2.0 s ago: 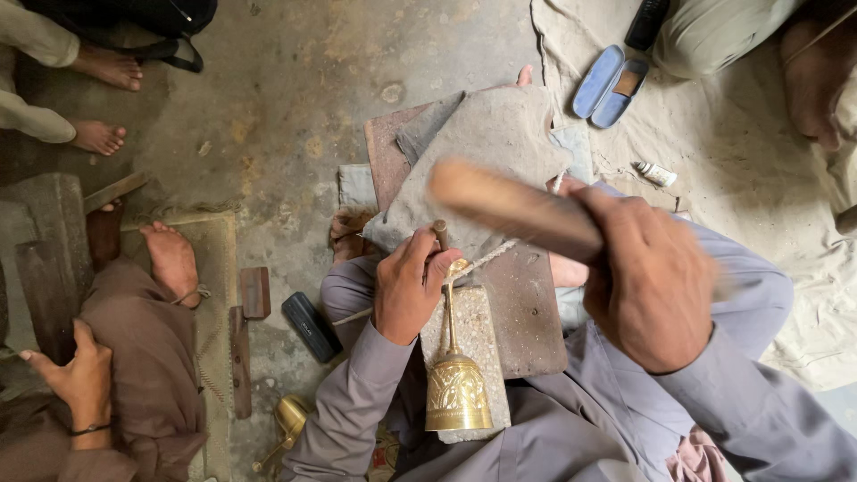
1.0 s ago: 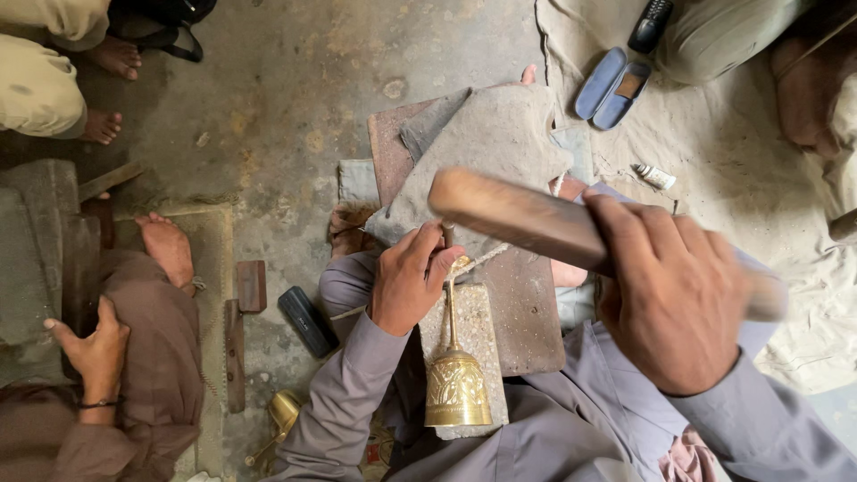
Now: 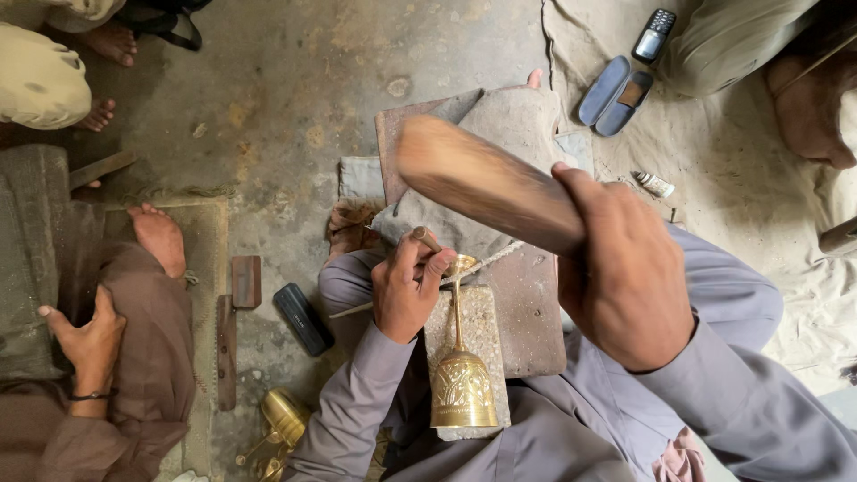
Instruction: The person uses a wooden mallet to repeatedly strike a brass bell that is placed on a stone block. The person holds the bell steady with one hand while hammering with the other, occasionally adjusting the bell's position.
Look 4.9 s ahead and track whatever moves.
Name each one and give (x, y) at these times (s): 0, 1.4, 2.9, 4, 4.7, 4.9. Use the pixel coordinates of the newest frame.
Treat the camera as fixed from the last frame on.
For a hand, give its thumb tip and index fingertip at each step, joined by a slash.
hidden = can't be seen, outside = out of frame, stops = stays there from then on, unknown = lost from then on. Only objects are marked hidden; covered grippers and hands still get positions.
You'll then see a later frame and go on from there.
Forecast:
wooden mallet stick: (552, 217) (570, 264) (583, 346) (583, 346) (608, 333) (615, 299)
small metal chisel: (431, 244) (429, 264) (384, 321) (379, 307) (445, 241) (457, 244)
engraved bell-shaped brass goblet: (462, 371) (462, 371) (461, 388) (462, 377) stops
left hand: (450, 252)/(434, 242) (454, 255)/(440, 246) (403, 328)/(393, 317) (395, 309)/(385, 292) (460, 248)/(445, 224) (467, 253)/(453, 227)
right hand: (580, 247)/(566, 167) (586, 271)/(563, 209) (491, 322)/(516, 260) (646, 274)/(638, 245) (592, 320)/(603, 311) (601, 350)/(633, 280)

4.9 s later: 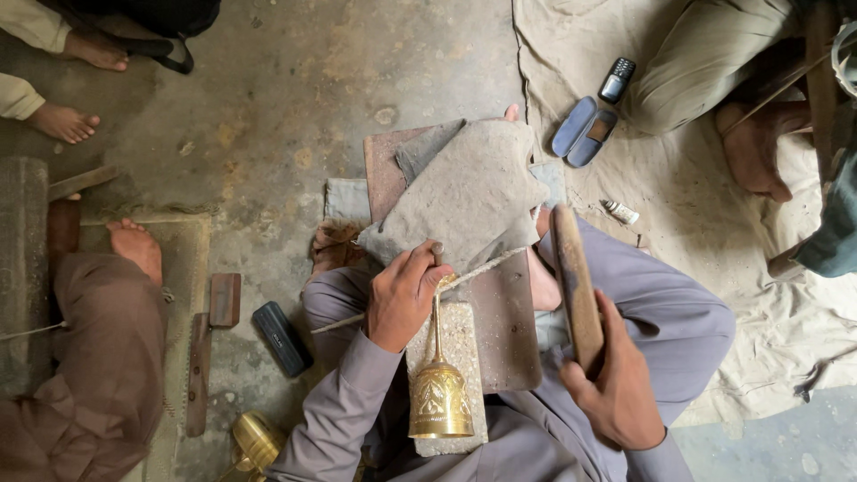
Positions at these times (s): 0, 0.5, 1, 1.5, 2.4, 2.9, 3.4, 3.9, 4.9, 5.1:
wooden mallet stick: (583, 315) (575, 275) (565, 253) (562, 242) (600, 252) (613, 251) (578, 248) (602, 274) (517, 238) (511, 229)
small metal chisel: (438, 260) (439, 264) (437, 258) (436, 255) (435, 259) (438, 260) (436, 258) (439, 261) (413, 261) (416, 264)
left hand: (447, 269)/(435, 244) (451, 271)/(431, 260) (446, 270)/(433, 249) (447, 267)/(433, 247) (450, 268)/(431, 258) (450, 270)/(432, 258) (451, 270)/(435, 253) (452, 273)/(434, 261) (434, 267)/(422, 264) (434, 270)/(422, 265)
right hand: (570, 362)/(598, 297) (576, 290)/(568, 236) (575, 274)/(574, 217) (569, 258)/(563, 218) (572, 258)/(566, 211) (581, 249)/(569, 205) (566, 257)/(572, 216) (580, 268)/(577, 233) (517, 261)/(510, 197) (503, 239)/(472, 190)

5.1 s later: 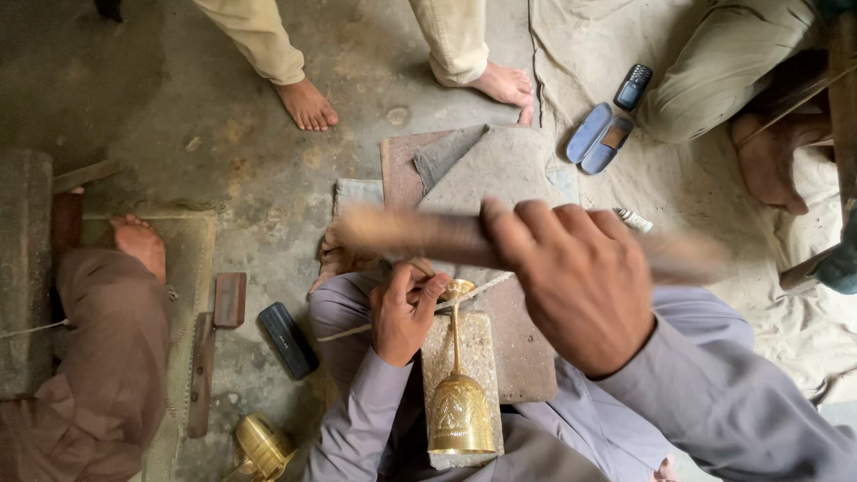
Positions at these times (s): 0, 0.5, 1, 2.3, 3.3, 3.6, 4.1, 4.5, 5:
wooden mallet stick: (533, 244) (549, 242) (574, 248) (472, 447) (613, 307) (637, 274) (620, 278) (630, 294) (609, 248)
small metal chisel: (426, 270) (427, 271) (427, 277) hidden (464, 268) (473, 267) (473, 264) (474, 269) (465, 264)
left hand: (444, 277)/(431, 272) (443, 277)/(433, 274) (445, 279)/(433, 279) (419, 453)/(408, 417) (477, 286)/(462, 256) (482, 284)/(471, 254) (483, 282)/(471, 253) (483, 280)/(470, 253) (478, 276)/(463, 250)
right hand: (523, 252)/(493, 203) (530, 245)/(505, 197) (523, 246)/(506, 210) (488, 474)/(494, 419) (604, 337)/(633, 289) (610, 302)/(640, 255) (616, 287)/(615, 251) (619, 299)/(620, 256) (623, 283)/(622, 214)

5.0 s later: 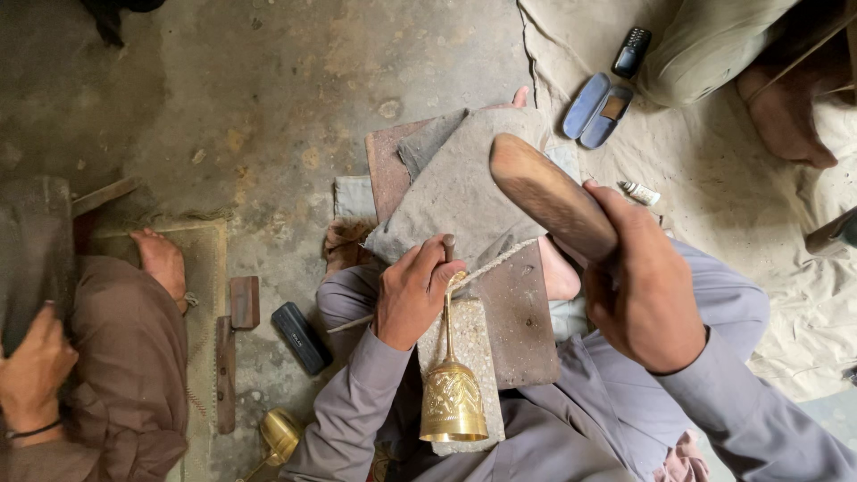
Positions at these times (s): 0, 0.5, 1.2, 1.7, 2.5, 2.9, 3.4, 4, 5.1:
wooden mallet stick: (583, 228) (615, 260) (570, 227) (571, 230) (610, 254) (539, 222) (586, 248) (560, 236) (556, 235)
small metal chisel: (449, 253) (447, 256) (445, 247) (443, 245) (444, 248) (442, 246) (445, 255) (445, 252) (426, 253)
left hand: (462, 264)/(447, 239) (460, 262)/(444, 239) (458, 260)/(442, 238) (459, 260)/(439, 244) (460, 262)/(437, 245) (457, 262)/(437, 242) (457, 260)/(437, 246) (459, 263)/(440, 247) (441, 261)/(428, 248)
right hand: (602, 263)/(592, 191) (598, 273)/(585, 207) (587, 250)/(580, 191) (569, 245)/(561, 203) (580, 241)/(566, 198) (577, 241)/(565, 180) (564, 240)/(550, 198) (563, 247)/(560, 196) (587, 260)/(576, 203)

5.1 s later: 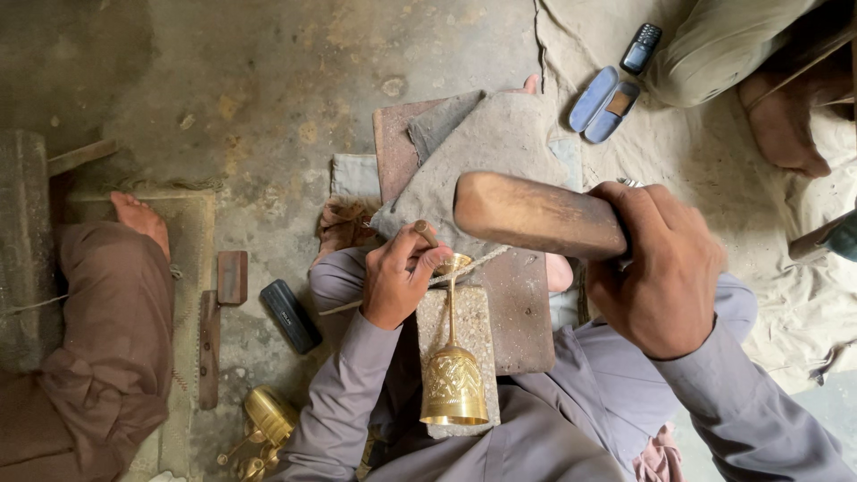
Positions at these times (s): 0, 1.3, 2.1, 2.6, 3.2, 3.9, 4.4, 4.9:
wooden mallet stick: (589, 228) (506, 190) (600, 240) (672, 345) (672, 345) (602, 320) (661, 284) (637, 302)
small metal chisel: (431, 240) (426, 239) (432, 246) (404, 308) (418, 351) (504, 222) (507, 233) (507, 230)
engraved bell-shaped brass goblet: (453, 367) (453, 367) (453, 367) (453, 367) (471, 352) (458, 360) stops
left hand: (447, 249)/(433, 234) (445, 252)/(429, 243) (443, 254)/(428, 248) (414, 332)/(415, 319) (419, 374)/(419, 346) (500, 245)/(508, 211) (496, 251)/(506, 224) (499, 251)/(501, 221)
right hand: (602, 256)/(598, 197) (538, 195)/(519, 171) (577, 232)/(557, 199) (561, 342)/(581, 303) (495, 364)/(485, 317) (572, 341)/(609, 309) (610, 314)/(655, 266) (624, 318)/(634, 262)

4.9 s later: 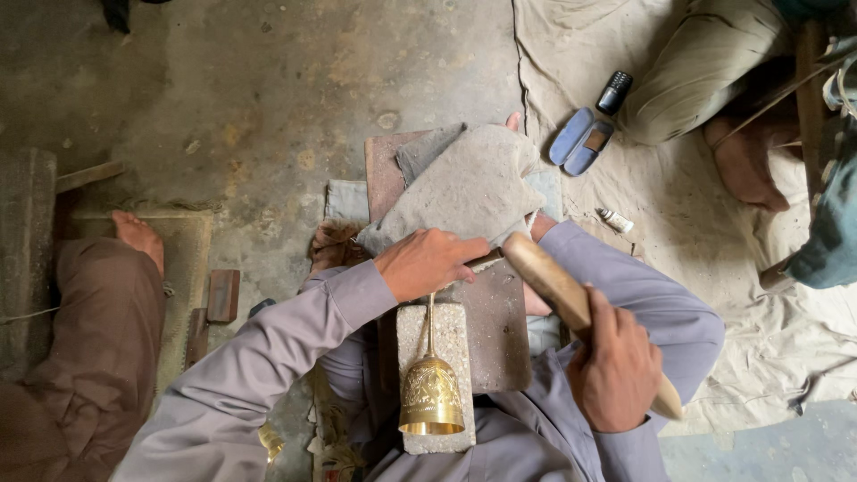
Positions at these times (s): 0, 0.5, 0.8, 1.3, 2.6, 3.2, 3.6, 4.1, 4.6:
wooden mallet stick: (592, 323) (595, 322) (608, 316) (604, 285) (541, 240) (579, 246) (575, 258) (565, 245) (563, 248)
small metal chisel: (482, 258) (482, 260) (483, 254) (480, 255) (441, 255) (450, 259) (442, 256) stops
left hand: (475, 278)/(477, 250) (476, 276)/(478, 249) (477, 275)/(479, 247) (475, 276)/(478, 248) (452, 270)/(438, 243) (456, 273)/(454, 243) (453, 272)/(445, 247) (448, 269)/(437, 251) (447, 273)/(428, 254)
right hand: (593, 344)/(600, 291) (602, 338)/(600, 282) (609, 335)/(614, 280) (592, 327)/(628, 270) (572, 272)/(563, 202) (578, 296)/(596, 228) (577, 273)/(560, 221) (573, 253)/(549, 199) (562, 246)/(541, 201)

